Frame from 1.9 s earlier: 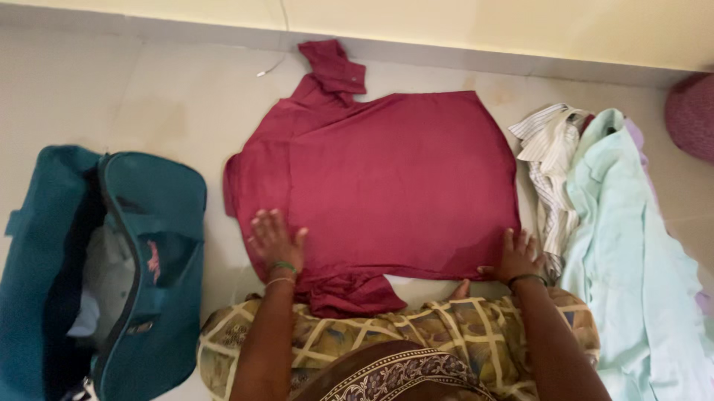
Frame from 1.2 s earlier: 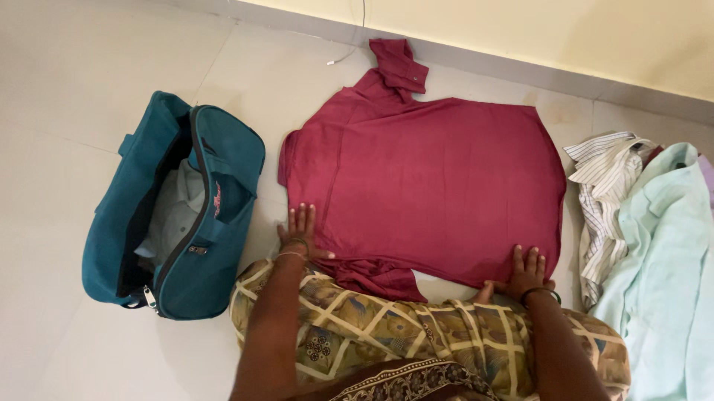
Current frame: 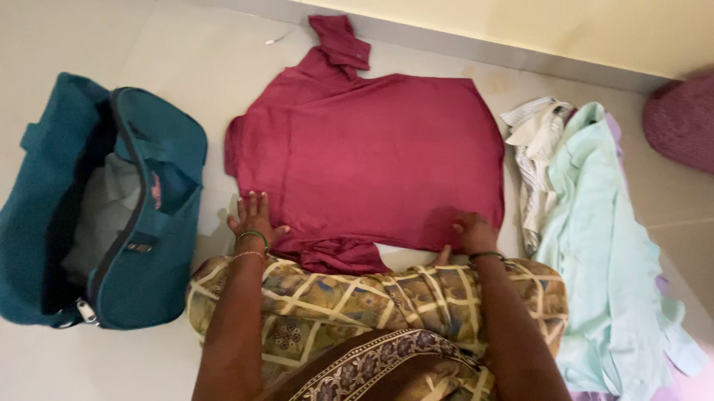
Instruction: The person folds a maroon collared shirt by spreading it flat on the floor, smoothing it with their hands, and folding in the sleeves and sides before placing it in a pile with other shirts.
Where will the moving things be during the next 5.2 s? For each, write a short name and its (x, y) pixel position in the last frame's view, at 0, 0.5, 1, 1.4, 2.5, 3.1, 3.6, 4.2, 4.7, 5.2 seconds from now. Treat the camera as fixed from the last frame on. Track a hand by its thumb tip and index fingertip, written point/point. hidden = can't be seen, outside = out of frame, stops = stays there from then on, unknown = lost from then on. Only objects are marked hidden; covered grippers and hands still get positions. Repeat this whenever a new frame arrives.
left hand: (287, 232)/(262, 193) (382, 275)/(375, 278) (379, 283)/(364, 286) (382, 287)/(370, 290) (354, 262)/(348, 243) (313, 226)/(313, 217) (287, 235)/(282, 196) (284, 245)/(266, 195) (282, 248)/(263, 202) (294, 245)/(277, 210)
right hand: (451, 223)/(456, 210) (412, 261)/(429, 270) (412, 272)/(424, 273) (423, 278)/(430, 283) (485, 236)/(484, 236) (480, 235)/(478, 233) (380, 236)/(373, 225) (322, 250)/(312, 227) (477, 253)/(481, 249) (494, 244)/(493, 245)

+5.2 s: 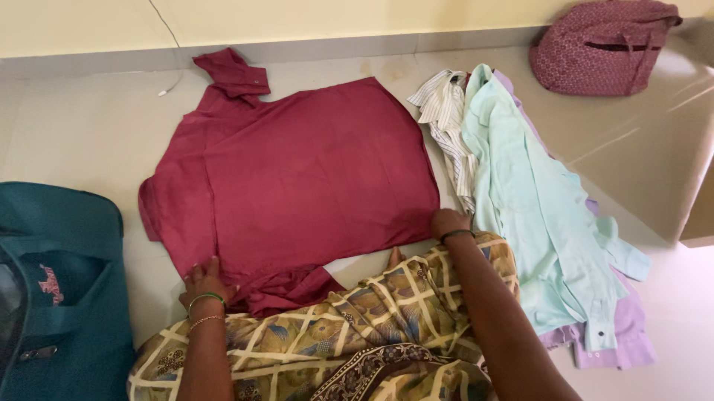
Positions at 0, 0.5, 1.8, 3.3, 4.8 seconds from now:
maroon collared shirt: (292, 178) (299, 178) (285, 166) (289, 181) (292, 180)
left hand: (241, 285)/(213, 255) (262, 282)/(250, 257) (224, 259)/(236, 251) (179, 280)/(165, 262) (233, 182)/(220, 177)
right hand: (435, 222)/(436, 223) (426, 224)/(424, 218) (422, 209)/(419, 204) (423, 212)/(430, 202) (410, 181)/(413, 182)

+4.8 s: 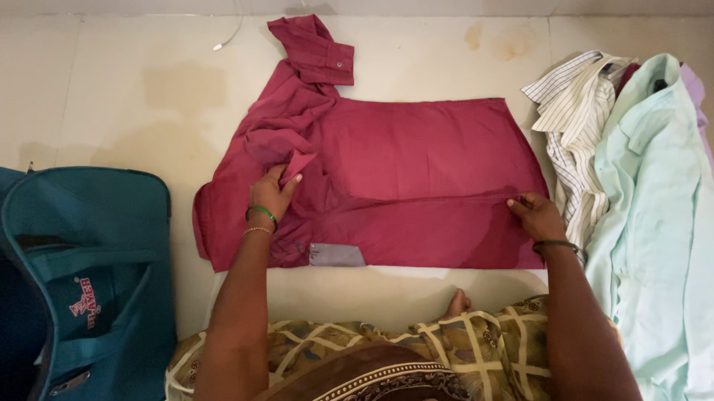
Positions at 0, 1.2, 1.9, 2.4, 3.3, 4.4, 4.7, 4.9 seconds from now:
maroon collared shirt: (366, 182) (362, 186) (352, 189) (348, 192) (343, 189) (347, 194) stops
left hand: (299, 176)/(285, 164) (224, 243)/(214, 241) (229, 227)/(225, 231) (226, 231)/(223, 237) (298, 199)/(266, 178) (253, 206)/(237, 190) (313, 227)/(317, 212) (324, 233)/(325, 209)
right hand: (510, 203)/(512, 203) (517, 216)/(526, 221) (517, 218)/(529, 222) (522, 222)/(531, 230) (502, 203)/(518, 203) (510, 202)/(523, 198) (377, 219)/(380, 195) (346, 233)/(353, 202)

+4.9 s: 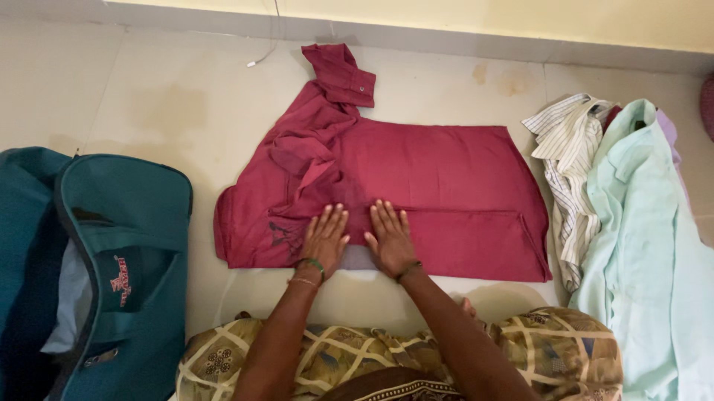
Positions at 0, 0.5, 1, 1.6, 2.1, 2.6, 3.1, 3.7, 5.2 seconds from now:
left hand: (347, 233)/(349, 210) (268, 234)/(261, 209) (232, 222)/(230, 230) (239, 224)/(227, 237) (257, 217)/(245, 224) (250, 220)/(244, 224) (336, 232)/(335, 208) (334, 230)/(319, 200) (337, 229)/(322, 200)
right hand: (368, 233)/(376, 206) (440, 243)/(457, 212) (445, 240)/(461, 208) (447, 240)/(462, 208) (447, 238)/(461, 208) (445, 238)/(463, 207) (446, 238)/(464, 207) (485, 218)/(513, 201) (443, 238)/(461, 206)

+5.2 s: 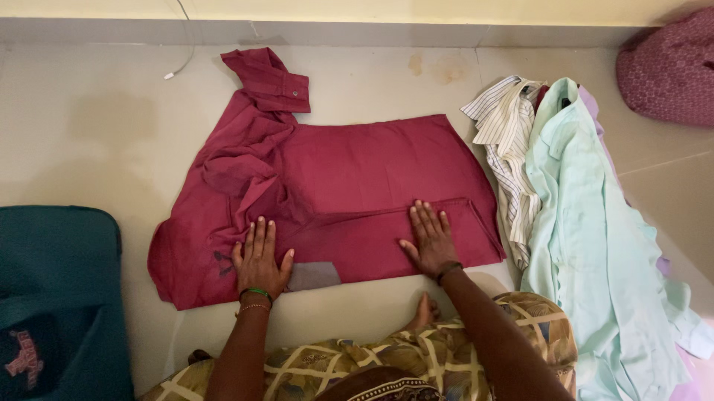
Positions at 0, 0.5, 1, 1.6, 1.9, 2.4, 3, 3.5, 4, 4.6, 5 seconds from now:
left hand: (290, 250)/(269, 222) (289, 251)/(268, 222) (288, 251)/(267, 221) (313, 254)/(295, 226) (327, 270)/(333, 241) (236, 279)/(234, 249) (252, 275)/(248, 246) (230, 275)/(222, 246) stops
right hand: (401, 241)/(414, 207) (428, 221)/(453, 197) (422, 216)/(451, 194) (400, 230)/(421, 201) (398, 229)/(419, 199) (396, 231)/(417, 201) (397, 230)/(417, 201) (399, 229)/(419, 199) (291, 265)/(299, 222) (295, 280)/(296, 237) (354, 257)/(359, 218)

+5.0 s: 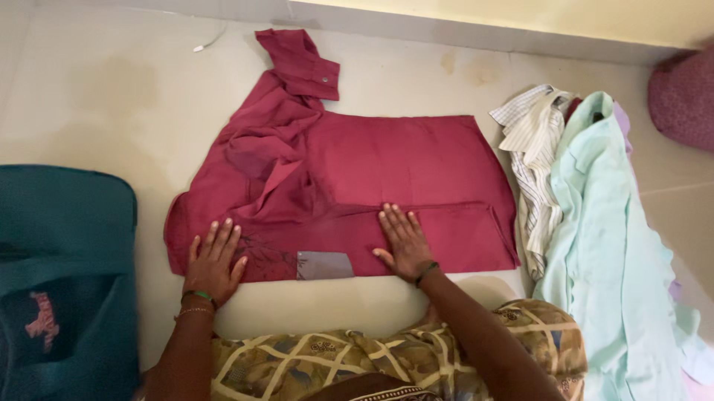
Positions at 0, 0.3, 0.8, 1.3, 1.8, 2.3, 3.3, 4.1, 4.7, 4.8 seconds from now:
maroon collared shirt: (340, 195) (340, 195) (340, 195) (340, 195) (340, 195) (340, 195) (340, 195) (294, 209) (342, 252) (341, 255)
left hand: (244, 257)/(237, 226) (243, 258)/(236, 226) (244, 255)/(236, 224) (369, 261)/(372, 233) (288, 250)/(288, 221) (242, 254)/(223, 224) (257, 244)/(239, 225) (268, 223)/(274, 219) (257, 228)/(271, 226) (262, 232)/(273, 231)
right hand: (373, 252)/(382, 213) (415, 237)/(431, 203) (447, 220)/(475, 196) (447, 219)/(474, 195) (448, 216)/(475, 192) (450, 221)/(477, 197) (395, 189)/(404, 171) (308, 81)/(289, 63) (566, 165)/(571, 112) (570, 194)/(570, 146)

